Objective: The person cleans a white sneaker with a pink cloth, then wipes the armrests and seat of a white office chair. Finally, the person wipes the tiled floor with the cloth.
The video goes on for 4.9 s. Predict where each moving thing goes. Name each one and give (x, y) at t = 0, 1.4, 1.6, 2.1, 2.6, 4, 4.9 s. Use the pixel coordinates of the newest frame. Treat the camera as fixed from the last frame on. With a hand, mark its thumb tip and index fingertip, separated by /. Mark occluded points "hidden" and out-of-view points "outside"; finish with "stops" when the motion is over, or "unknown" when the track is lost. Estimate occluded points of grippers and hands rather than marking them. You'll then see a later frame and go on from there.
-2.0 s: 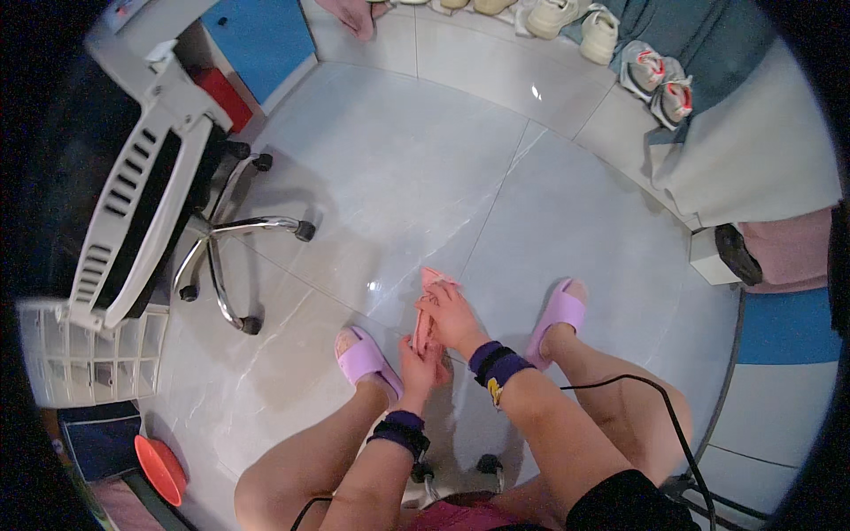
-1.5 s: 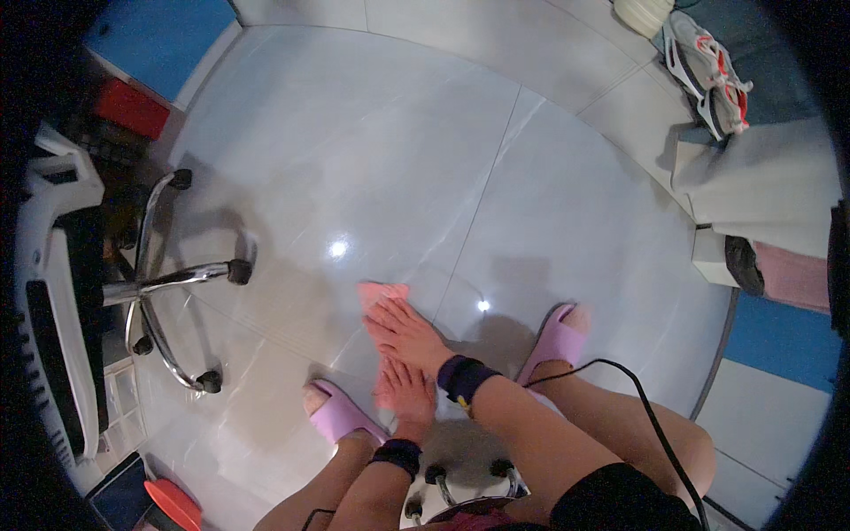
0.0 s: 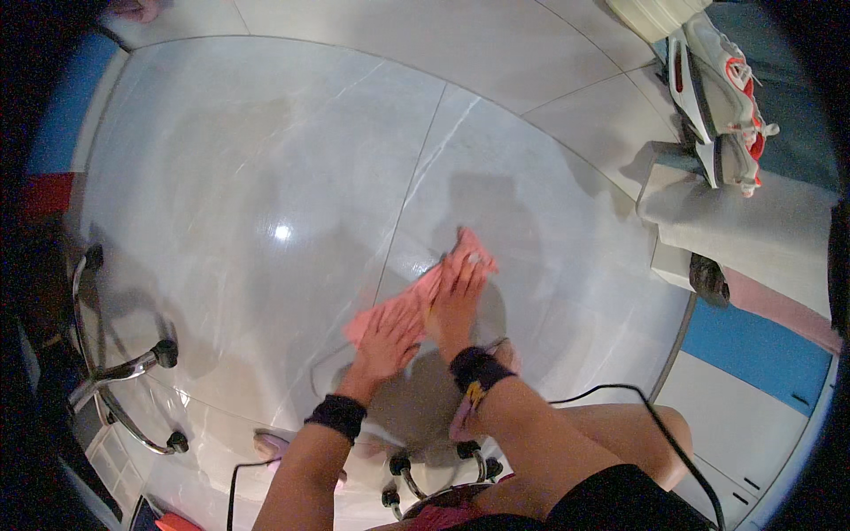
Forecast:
pink cleaning cloth: (425, 296) (512, 228) (494, 271) (354, 277) (338, 322) (293, 269) (380, 357)
left hand: (416, 349)/(421, 315) (505, 270)/(513, 245) (482, 313)/(495, 287) (340, 316)/(347, 284) (334, 353)/(329, 324) (312, 309)/(293, 281) (414, 384)/(405, 361)
right hand: (421, 287)/(450, 256) (516, 215)/(547, 194) (499, 261)/(536, 247) (353, 277)/(366, 236) (343, 334)/(338, 304) (293, 278)/(286, 238) (379, 354)/(364, 339)

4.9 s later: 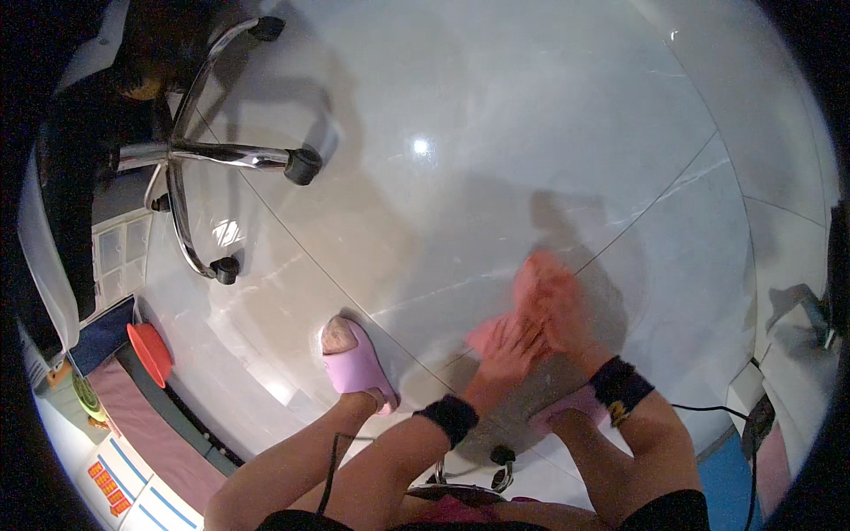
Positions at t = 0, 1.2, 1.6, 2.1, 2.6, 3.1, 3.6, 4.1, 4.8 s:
pink cleaning cloth: (529, 316) (500, 342) (423, 207) (605, 184) (452, 268) (600, 148) (625, 296) (474, 231) (481, 378)
left hand: (532, 359)/(540, 333) (497, 378)/(500, 359) (486, 273)/(470, 251) (599, 227)/(605, 199) (479, 341)/(467, 315) (607, 207)/(604, 173) (594, 333)/(613, 308) (474, 285)/(476, 250) (480, 412)/(479, 390)
right hand: (540, 313)/(537, 290) (510, 358)/(502, 334) (427, 211)/(404, 176) (609, 152)/(622, 118) (446, 280)/(449, 231) (604, 117)/(626, 91) (637, 274)/(671, 260) (476, 235)/(492, 188) (482, 390)/(490, 362)

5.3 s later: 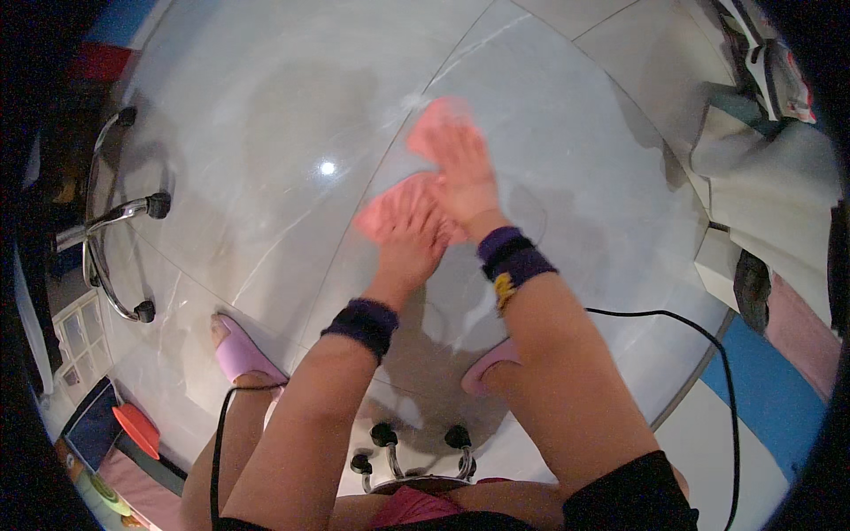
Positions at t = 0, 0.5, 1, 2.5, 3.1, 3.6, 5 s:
pink cleaning cloth: (425, 183) (469, 252) (401, 224) (422, 171) (609, 202) (481, 286) (434, 300)
left hand: (447, 238)/(439, 207) (471, 300)/(464, 268) (445, 279)/(425, 259) (452, 236)/(440, 202) (599, 246)/(607, 220) (490, 342)/(495, 319) (460, 354)/(453, 332)
right hand: (432, 179)/(432, 131) (466, 251)/(481, 208) (406, 231)/(389, 190) (424, 172)/(418, 125) (606, 187)/(634, 162) (497, 296)/(494, 252) (450, 312)/(436, 273)

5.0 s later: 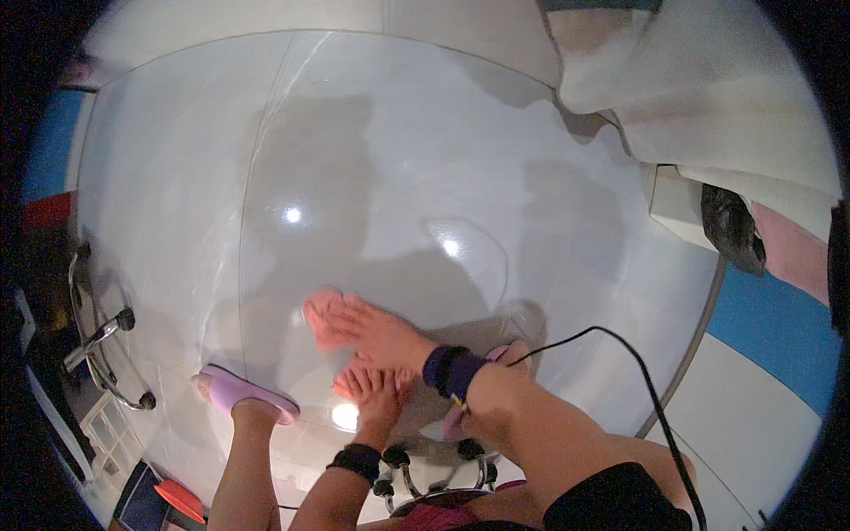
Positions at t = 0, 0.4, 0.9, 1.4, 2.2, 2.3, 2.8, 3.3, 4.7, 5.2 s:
pink cleaning cloth: (348, 346) (447, 182) (559, 277) (450, 226) (338, 334) (338, 343) (349, 257) (291, 305) (331, 334) (373, 418)
left hand: (400, 387)/(387, 367) (467, 246)/(464, 209) (544, 307)/(556, 287) (464, 292)/(458, 255) (362, 373)/(344, 354) (351, 349)/(330, 326) (366, 237)/(338, 202) (283, 287)/(238, 280) (322, 334)/(284, 314) (376, 424)/(358, 403)
right hand: (355, 358)/(326, 327) (449, 164)/(445, 122) (572, 260)/(609, 251) (434, 207)/(449, 158) (344, 347)/(336, 317) (359, 350)/(360, 320) (341, 322)/(367, 275) (328, 337)/(305, 301) (368, 342)/(339, 333) (415, 425)/(398, 419)

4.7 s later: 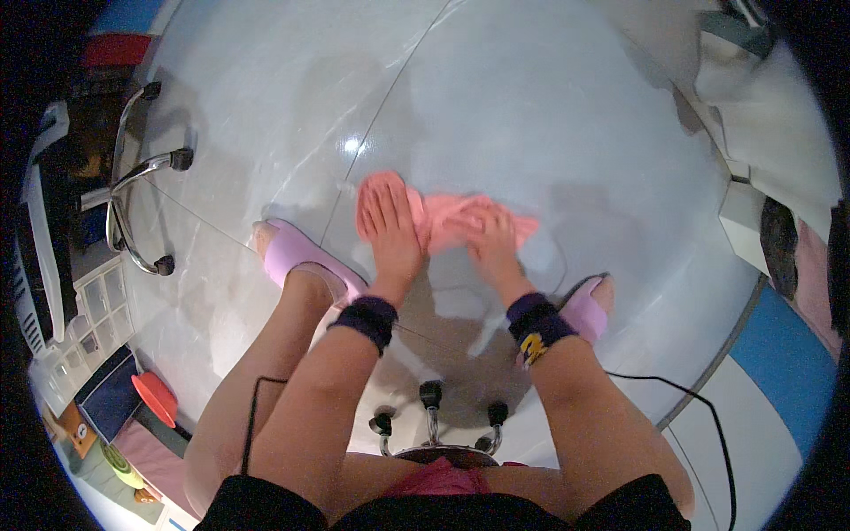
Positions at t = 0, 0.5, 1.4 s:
pink cleaning cloth: (437, 219) (430, 336) (452, 259)
left hand: (425, 218)/(395, 183) (431, 343)/(423, 312) (455, 325)/(444, 297)
right hand: (471, 241)/(448, 220) (470, 355)/(455, 344) (440, 284)/(439, 249)

